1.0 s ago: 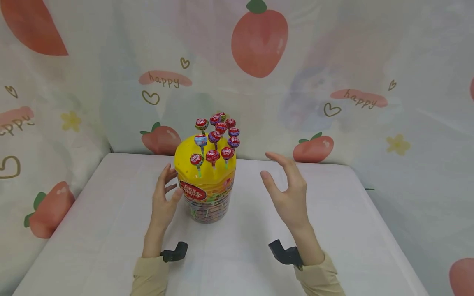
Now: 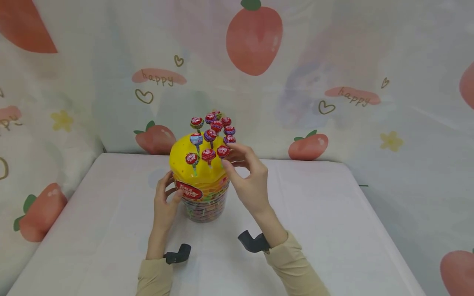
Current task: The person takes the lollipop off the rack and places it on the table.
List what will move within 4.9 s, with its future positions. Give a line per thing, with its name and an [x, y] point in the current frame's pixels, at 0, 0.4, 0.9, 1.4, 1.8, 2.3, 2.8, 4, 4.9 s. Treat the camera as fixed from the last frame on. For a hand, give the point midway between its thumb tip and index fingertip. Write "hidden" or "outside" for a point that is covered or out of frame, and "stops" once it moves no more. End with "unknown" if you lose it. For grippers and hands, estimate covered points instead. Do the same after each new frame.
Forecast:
red lollipop with green stick: [224, 152] [223, 152] [234, 145] [256, 160] [254, 168] [252, 171] [247, 184] [248, 188] [246, 189]
right hand: [233, 154] [232, 152] [242, 147] [265, 160] [262, 169] [260, 171] [255, 182] [260, 182] [260, 170]

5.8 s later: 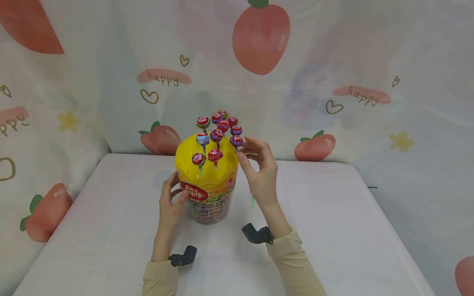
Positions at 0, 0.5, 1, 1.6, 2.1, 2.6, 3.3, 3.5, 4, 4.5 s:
purple lollipop with yellow stick: [236, 141] [236, 141] [240, 138] [260, 152] [266, 169] [269, 176] [264, 186] stops
right hand: [251, 147] [246, 142] [249, 139] [269, 152] [275, 168] [278, 174] [273, 184] [273, 186] [272, 187] [279, 183]

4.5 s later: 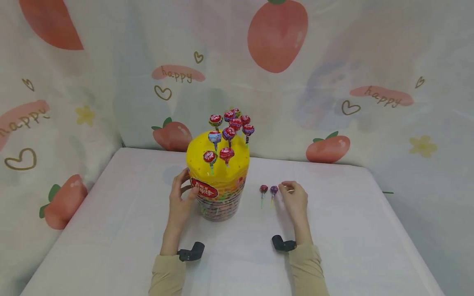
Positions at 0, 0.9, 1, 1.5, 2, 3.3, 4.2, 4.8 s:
red lollipop with yellow stick: [227, 154] [227, 154] [227, 154] [227, 154] [227, 153] [245, 158] [267, 172] [277, 178]
right hand: [289, 184] [266, 176] [260, 176] [243, 159] [237, 154] [254, 158] [276, 171] [286, 176]

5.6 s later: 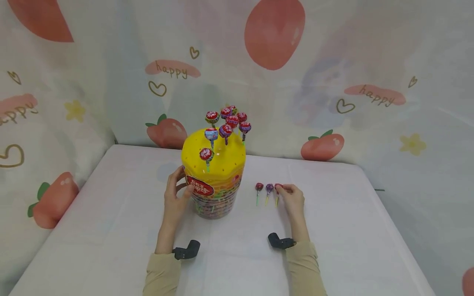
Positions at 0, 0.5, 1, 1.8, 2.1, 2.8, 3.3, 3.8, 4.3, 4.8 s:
green and red lollipop: [207, 155] [207, 155] [207, 155] [207, 155] [207, 155] [207, 154] [209, 152] [213, 150] [243, 160] [273, 168]
right hand: [287, 186] [287, 187] [298, 181] [264, 170] [239, 165] [219, 156] [220, 154] [224, 151] [253, 160] [283, 167]

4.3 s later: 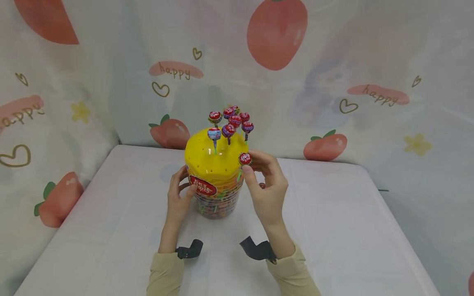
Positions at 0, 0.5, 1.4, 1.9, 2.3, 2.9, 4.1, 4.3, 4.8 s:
green and red lollipop: [245, 160] [276, 167] [297, 173] [294, 182] [291, 188] stops
right hand: [256, 159] [286, 167] [306, 170] [303, 180] [300, 185] [298, 188] [304, 168] [298, 163] [276, 145]

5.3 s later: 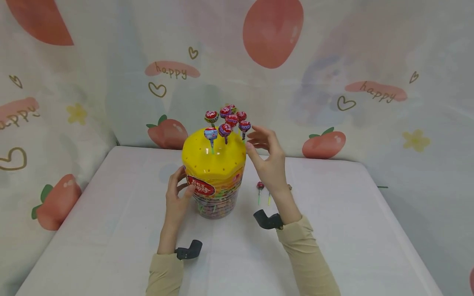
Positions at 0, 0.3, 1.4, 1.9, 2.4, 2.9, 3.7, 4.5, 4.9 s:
purple lollipop with green stick: [244, 126] [244, 126] [254, 124] [266, 145] [279, 165] [292, 170] [301, 184] [297, 191] [296, 191]
right hand: [258, 136] [254, 130] [262, 125] [274, 145] [286, 166] [299, 171] [309, 182] [306, 188] [306, 188]

